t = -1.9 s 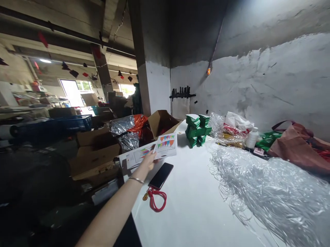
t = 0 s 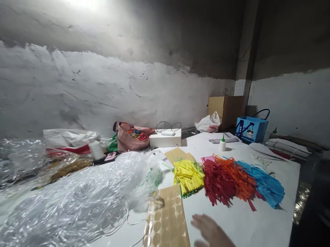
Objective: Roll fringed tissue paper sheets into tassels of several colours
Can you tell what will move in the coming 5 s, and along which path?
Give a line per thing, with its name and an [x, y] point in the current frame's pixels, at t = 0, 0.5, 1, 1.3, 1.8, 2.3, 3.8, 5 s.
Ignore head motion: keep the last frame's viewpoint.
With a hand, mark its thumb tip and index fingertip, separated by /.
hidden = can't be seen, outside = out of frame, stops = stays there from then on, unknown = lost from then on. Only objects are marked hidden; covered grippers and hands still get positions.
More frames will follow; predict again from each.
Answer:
yellow fringed tissue sheet: [188, 175] [188, 177] [187, 179] [188, 178] [189, 176] [189, 175] [192, 167] [183, 169]
yellow fringed tissue sheet: hidden hidden hidden hidden hidden hidden [192, 172] [185, 176]

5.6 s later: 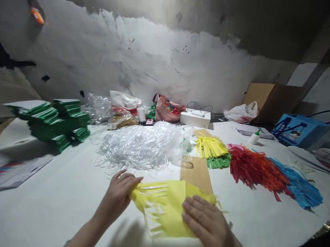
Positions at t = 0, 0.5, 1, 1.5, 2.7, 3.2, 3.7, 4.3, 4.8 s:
yellow fringed tissue sheet: [173, 204] [155, 231] [161, 242] [166, 234] [172, 237] [179, 243] [174, 236] [178, 228] [180, 225]
yellow fringed tissue sheet: [173, 214] [147, 237] [154, 244] [161, 232] [170, 234] [179, 244] [173, 243] [177, 231] [177, 231]
left hand: [133, 185]/[142, 181] outside outside outside outside unknown
right hand: [193, 222]/[180, 214] outside outside outside outside/[182, 233] outside/[223, 232] outside [192, 223]/[195, 239] [192, 213]/[195, 226]

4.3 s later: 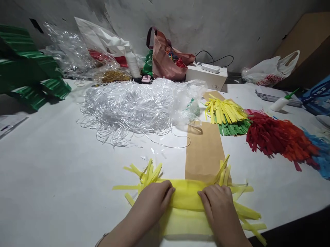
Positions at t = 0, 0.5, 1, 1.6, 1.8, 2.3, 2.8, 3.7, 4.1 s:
yellow fringed tissue sheet: [186, 194] [187, 191] [183, 190] [185, 188] [188, 194] [190, 191] [190, 189] [187, 187] [190, 188]
left hand: [170, 188]/[167, 201] [171, 181]/[169, 192] [169, 177]/[169, 184] [175, 196]/[181, 198] [178, 204]/[183, 204] [172, 191]/[174, 200] [174, 181]/[169, 192] [174, 189]/[174, 196] [177, 190]/[179, 195]
right hand: [202, 191]/[205, 205] [203, 183]/[204, 192] [196, 199]/[188, 195] [198, 201]/[189, 193] [204, 205]/[193, 199] [209, 198]/[204, 203] [207, 184]/[208, 192] [199, 194]/[193, 196] [199, 195]/[194, 199]

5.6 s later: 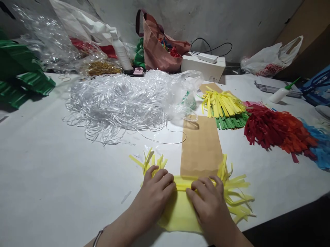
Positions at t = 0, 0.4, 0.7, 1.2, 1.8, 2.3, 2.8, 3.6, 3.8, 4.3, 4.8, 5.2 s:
yellow fringed tissue sheet: [183, 184] [179, 183] [179, 186] [183, 188] [183, 183] [183, 171] [220, 138] outside [262, 170] [214, 241] [206, 231] [197, 214]
left hand: [167, 187]/[175, 191] [172, 185]/[172, 194] [172, 188]/[176, 193] [168, 185]/[170, 191] [174, 183]/[173, 193] [180, 210]/[184, 206] [169, 205]/[176, 181] unknown
right hand: [196, 189]/[189, 193] [187, 188]/[185, 197] [188, 191]/[185, 198] [200, 184]/[196, 190] [194, 188]/[189, 195] [196, 168]/[191, 171] [228, 136]/[224, 138] outside [303, 176]/[293, 174] outside/[214, 230] [214, 246]/[208, 236] [202, 221]/[198, 213]

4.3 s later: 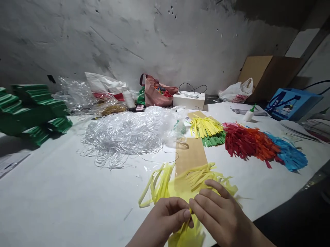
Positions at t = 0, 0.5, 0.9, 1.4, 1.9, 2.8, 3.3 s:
yellow fringed tissue sheet: [190, 214] [187, 211] [182, 204] [182, 223] [181, 237] [182, 238] [183, 239]
left hand: [194, 211]/[192, 222] [186, 211]/[184, 214] [183, 207]/[180, 207] [179, 230]/[177, 231] [172, 243]/outside [172, 240]/[175, 241] [175, 239]/outside
right hand: [203, 212]/[190, 206] [191, 219]/[185, 206] [187, 211]/[181, 197] [190, 223]/[189, 222] [191, 232]/[190, 239] [192, 235]/[195, 243] [192, 231]/[199, 241]

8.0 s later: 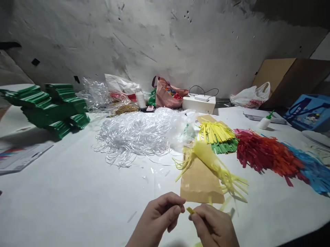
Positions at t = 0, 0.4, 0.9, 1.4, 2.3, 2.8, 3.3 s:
yellow fringed tissue sheet: [192, 212] [185, 239] outside outside outside outside [147, 204]
left hand: [182, 207]/[184, 205] [173, 240]/[183, 237] outside outside outside [174, 242]/outside [100, 210]/[98, 215]
right hand: [192, 216]/[190, 230] [188, 241]/outside outside outside outside outside [202, 239]/[198, 219]

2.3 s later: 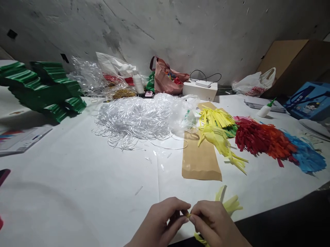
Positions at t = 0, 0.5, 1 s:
yellow fringed tissue sheet: [191, 216] [184, 213] [151, 180]
left hand: [183, 216]/[189, 216] [177, 208]/[177, 219] [108, 184]/[106, 189]
right hand: [191, 217]/[195, 229] [187, 217]/[183, 220] [201, 206]/[198, 191]

